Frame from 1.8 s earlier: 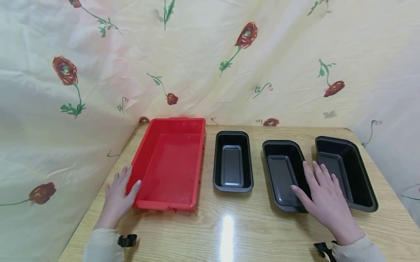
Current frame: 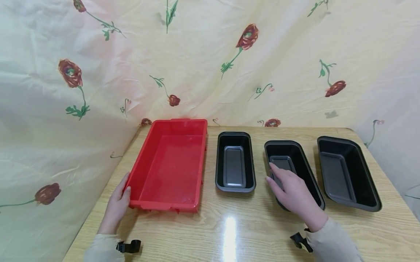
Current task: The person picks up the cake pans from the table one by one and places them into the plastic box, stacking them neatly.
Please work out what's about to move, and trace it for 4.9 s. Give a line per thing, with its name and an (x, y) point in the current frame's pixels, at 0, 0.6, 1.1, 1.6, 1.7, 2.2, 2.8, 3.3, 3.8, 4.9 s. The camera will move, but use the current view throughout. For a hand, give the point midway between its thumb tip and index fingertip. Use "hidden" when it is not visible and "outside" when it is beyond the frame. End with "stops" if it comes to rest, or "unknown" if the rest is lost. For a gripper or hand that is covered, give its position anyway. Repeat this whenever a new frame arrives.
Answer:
small black loaf pan: (235, 162) (235, 162) (235, 162) (235, 162) (235, 162) (235, 162) (234, 162) (233, 161) (234, 160) (233, 153)
right hand: (275, 171) (263, 172) (261, 173) (259, 173) (259, 173) (260, 175) (260, 174) (259, 172) (260, 171) (262, 164)

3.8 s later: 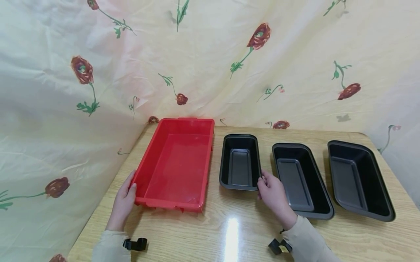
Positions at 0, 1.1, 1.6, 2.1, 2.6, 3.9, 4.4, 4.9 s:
small black loaf pan: (240, 162) (240, 154) (234, 150) (226, 147) (217, 147) (199, 149) (195, 151) (190, 153)
right hand: (267, 174) (270, 167) (263, 164) (253, 160) (245, 159) (228, 160) (221, 161) (217, 162)

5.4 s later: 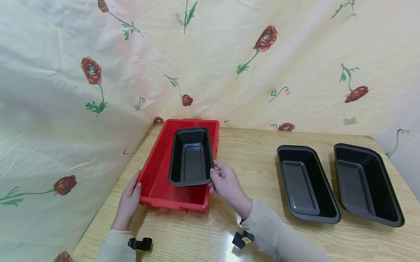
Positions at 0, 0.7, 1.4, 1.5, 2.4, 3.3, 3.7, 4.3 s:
small black loaf pan: (192, 156) (189, 158) (186, 160) (186, 160) (185, 160) (184, 162) (183, 163) (183, 166)
right hand: (217, 165) (211, 166) (208, 165) (207, 164) (208, 166) (207, 169) (206, 171) (211, 180)

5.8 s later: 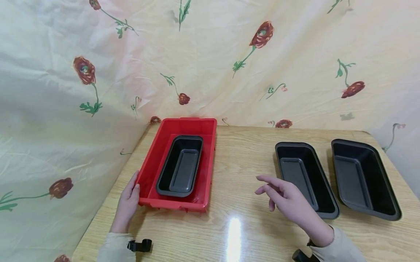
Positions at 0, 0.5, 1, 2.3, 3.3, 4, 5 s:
right hand: (265, 182) (275, 183) (288, 186) (319, 193) (339, 198) (350, 200) (347, 203)

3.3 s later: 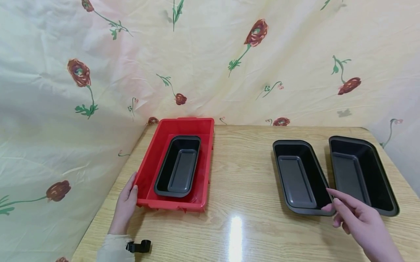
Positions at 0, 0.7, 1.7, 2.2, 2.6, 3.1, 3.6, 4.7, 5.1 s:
right hand: (337, 195) (347, 196) (345, 199) (340, 202) (340, 200) (340, 200) (338, 200) (335, 199) (334, 199)

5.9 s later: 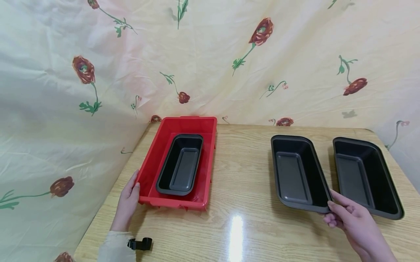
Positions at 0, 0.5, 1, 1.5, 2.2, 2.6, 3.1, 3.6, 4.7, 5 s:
medium black loaf pan: (300, 173) (294, 171) (289, 168) (283, 167) (279, 167) (274, 165) (269, 163) (264, 162) (247, 159) (244, 159)
right hand: (336, 197) (331, 193) (325, 191) (320, 189) (315, 188) (310, 186) (304, 180) (299, 181) (282, 175) (278, 175)

